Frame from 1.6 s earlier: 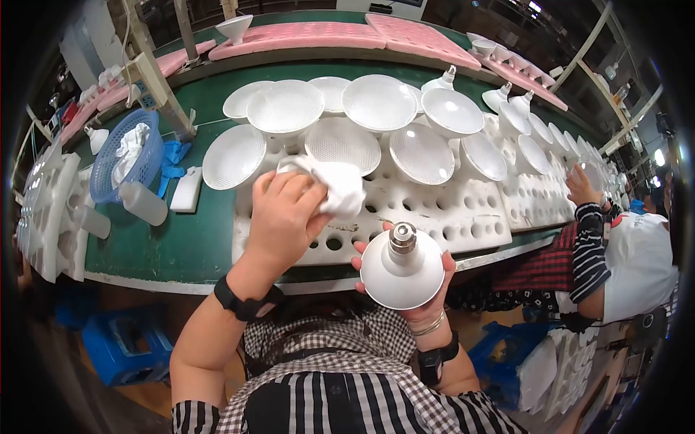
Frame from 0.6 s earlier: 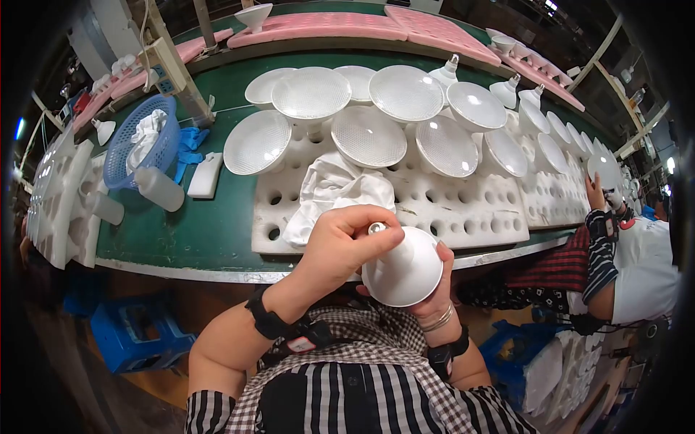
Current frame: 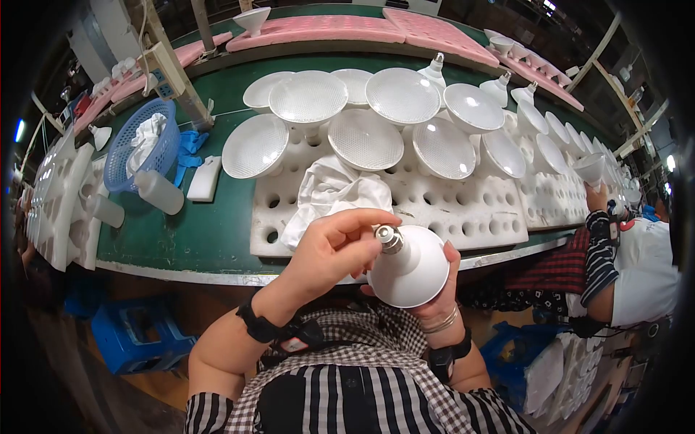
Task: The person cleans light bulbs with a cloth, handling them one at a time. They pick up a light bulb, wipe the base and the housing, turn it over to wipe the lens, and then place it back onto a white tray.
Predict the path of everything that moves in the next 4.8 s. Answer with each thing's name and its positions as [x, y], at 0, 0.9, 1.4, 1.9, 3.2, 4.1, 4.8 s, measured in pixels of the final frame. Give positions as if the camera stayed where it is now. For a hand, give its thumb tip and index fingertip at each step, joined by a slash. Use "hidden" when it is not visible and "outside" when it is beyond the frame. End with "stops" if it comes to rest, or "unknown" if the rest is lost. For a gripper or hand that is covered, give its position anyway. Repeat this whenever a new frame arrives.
white reflector light bulb: [407, 265] [407, 266] [405, 268] [410, 267] [424, 261] [429, 262] [429, 255]
white sponge block: [204, 179] [204, 179] [204, 179] [205, 175] [384, 202] [403, 194] [391, 193]
left hand: [375, 233]/[394, 221] [370, 255]/[386, 229] [369, 225]/[379, 227] [208, 187]/[199, 177] [361, 245]/[388, 209] [390, 241]/[424, 212] [382, 246]/[410, 215]
right hand: [456, 237]/[391, 227] [451, 239]/[391, 230] [449, 241]/[390, 234] [456, 239]/[393, 233] [470, 239]/[408, 225] [476, 243]/[423, 223] [470, 240]/[417, 224]

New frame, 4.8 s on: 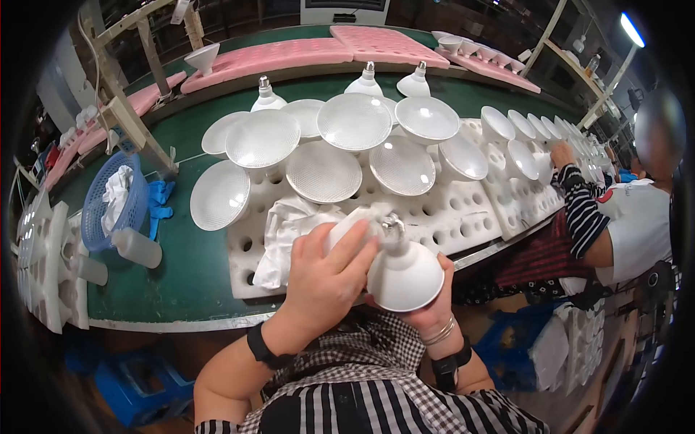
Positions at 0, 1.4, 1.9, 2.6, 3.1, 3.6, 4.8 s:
white reflector light bulb: [404, 272] [388, 291] [403, 288] [418, 281] [414, 285] [403, 292] [404, 312]
white cleaning cloth: [288, 230] [288, 230] [288, 230] [288, 230] [288, 230] [288, 230] [390, 278]
white sponge block: [354, 228] [317, 232] [317, 232] [330, 228] [311, 226] [281, 246] [188, 251]
left hand: [356, 275]/[378, 242] [359, 255]/[368, 265] [381, 263]/[379, 249] [334, 260]/[338, 229] [322, 260]/[325, 227] [281, 283]/[286, 251] [372, 285]/[369, 253]
right hand: [443, 251]/[388, 245] [419, 254]/[362, 261] [443, 316]/[413, 236] [462, 258]/[395, 249] [463, 262]/[392, 252] [452, 265]/[379, 251] [437, 287]/[404, 245]

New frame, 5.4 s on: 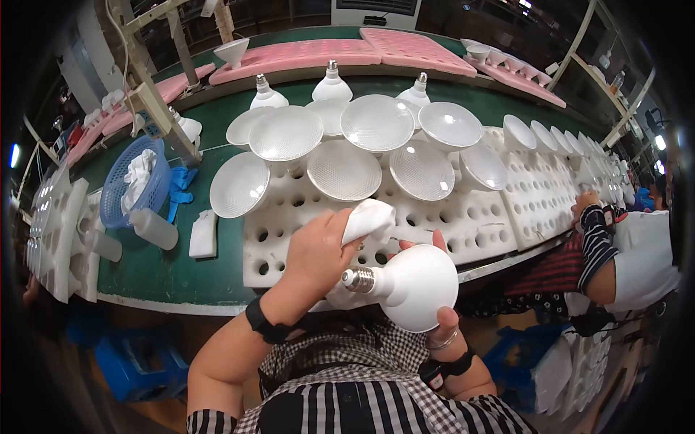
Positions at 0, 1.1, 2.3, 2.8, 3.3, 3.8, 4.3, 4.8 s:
white reflector light bulb: [413, 286] [424, 265] [416, 261] [408, 260] [387, 251] [379, 252] [387, 252] [387, 254]
white cleaning cloth: [367, 222] [371, 231] [347, 244] [429, 215] [340, 236] [326, 222] stops
white sponge block: [203, 235] [203, 235] [203, 235] [203, 235] [203, 235] [204, 226] [364, 234] [354, 218]
left hand: [362, 243]/[355, 218] [378, 281]/[377, 249] [321, 250]/[325, 221] [400, 241]/[412, 213] [322, 270]/[322, 232] [208, 242]/[198, 226] [358, 273]/[377, 246] [349, 255]/[367, 224]
right hand: [446, 308]/[435, 230] [474, 279]/[451, 225] [435, 296]/[422, 278] [422, 291]/[420, 268] [416, 288]/[418, 254] [403, 288]/[408, 251] stops

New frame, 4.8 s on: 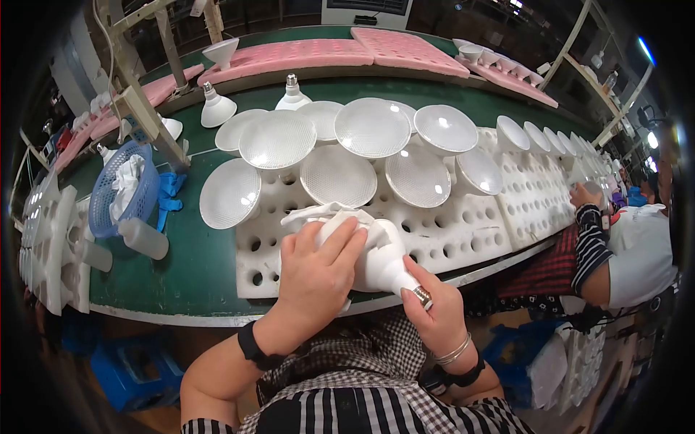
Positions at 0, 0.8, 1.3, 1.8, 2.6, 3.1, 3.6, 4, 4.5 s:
white reflector light bulb: [384, 264] [386, 255] [388, 257] [408, 287] [401, 307] [366, 319] [374, 277] [379, 298] [363, 256]
white cleaning cloth: [315, 218] [315, 218] [315, 218] [373, 220] [404, 248] [326, 302] [323, 268] [375, 256] [303, 226]
white sponge block: [350, 228] [171, 237] [197, 244] stops
left hand: [345, 266]/[364, 235] [185, 253]/[172, 232] [317, 279]/[304, 239] [394, 283]/[407, 244] [399, 284]/[413, 246] [372, 277]/[380, 264] [328, 240]/[331, 224] [359, 287]/[384, 251] [310, 245]/[301, 212]
right hand: [402, 294]/[409, 260] [413, 287]/[417, 251] [414, 288]/[420, 255] [403, 302]/[406, 263] [398, 327]/[400, 285] [399, 344]/[400, 306] [383, 318]/[380, 283] [370, 315]/[363, 296] [387, 290]/[381, 296]

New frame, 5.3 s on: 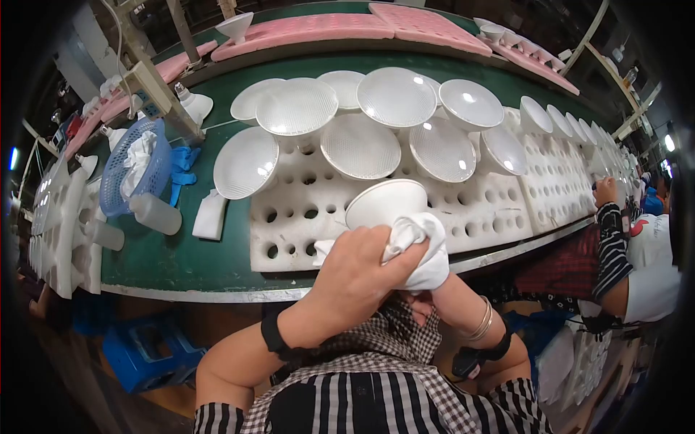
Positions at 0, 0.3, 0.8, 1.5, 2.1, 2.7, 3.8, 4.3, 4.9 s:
white reflector light bulb: [387, 208] [376, 198] [407, 258] [394, 281] [413, 266] [388, 277] [251, 81] [235, 88] [235, 88]
white cleaning cloth: [418, 250] [379, 238] [359, 254] [340, 208] [316, 209] stops
white reflector light bulb: [247, 163] [247, 163] [247, 163] [247, 163] [247, 163] [247, 163] [247, 163] [247, 163] [267, 163]
left hand: [390, 271]/[415, 243] [377, 253]/[377, 216] [362, 221]/[368, 212] [320, 178]/[335, 175] [359, 252]/[353, 208] [392, 291]/[395, 254] [250, 59]/[248, 58] [224, 69]/[217, 77] [282, 199]/[257, 129]
right hand: [414, 261]/[401, 284] [420, 283]/[412, 254] [427, 316]/[442, 208] [447, 258]/[378, 253] [463, 244]/[396, 246] [415, 238]/[365, 250] [587, 175]/[491, 136] [451, 246]/[406, 243] [414, 317]/[399, 302]

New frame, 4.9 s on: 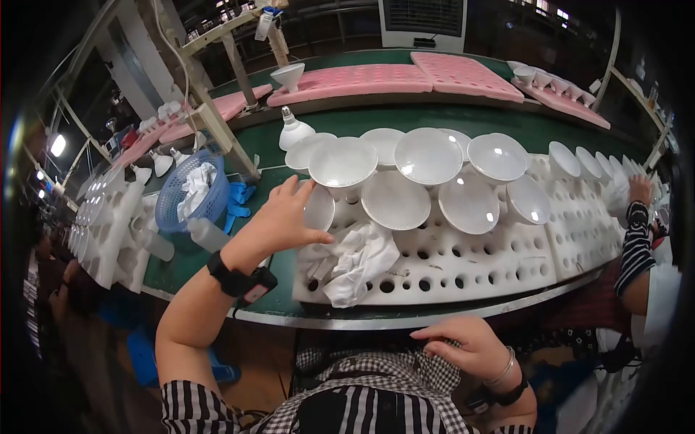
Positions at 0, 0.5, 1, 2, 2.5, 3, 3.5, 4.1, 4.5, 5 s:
white cleaning cloth: [353, 260] [353, 260] [353, 260] [362, 254] [412, 294] [362, 250] [348, 250] stops
white reflector light bulb: [317, 208] [329, 304] [393, 300] [420, 298] [390, 342] [441, 280] [417, 296] [415, 294] [420, 287] [426, 287]
left hand: [327, 240]/[309, 178] [337, 349]/[338, 263] [403, 339]/[404, 267] [358, 284]/[359, 271] [424, 297]/[432, 290] [377, 267]/[382, 246] [382, 289]/[391, 281] [376, 298]/[392, 281] [399, 282]/[409, 269] [396, 293]/[413, 266]
right hand: [426, 348]/[415, 335] [387, 367]/[390, 299] [369, 326]/[378, 290] [405, 327]/[421, 288] [399, 330]/[405, 304] [420, 317]/[431, 282] [412, 327]/[431, 283] [419, 323]/[447, 267] [433, 318]/[450, 261] [421, 322]/[450, 261]

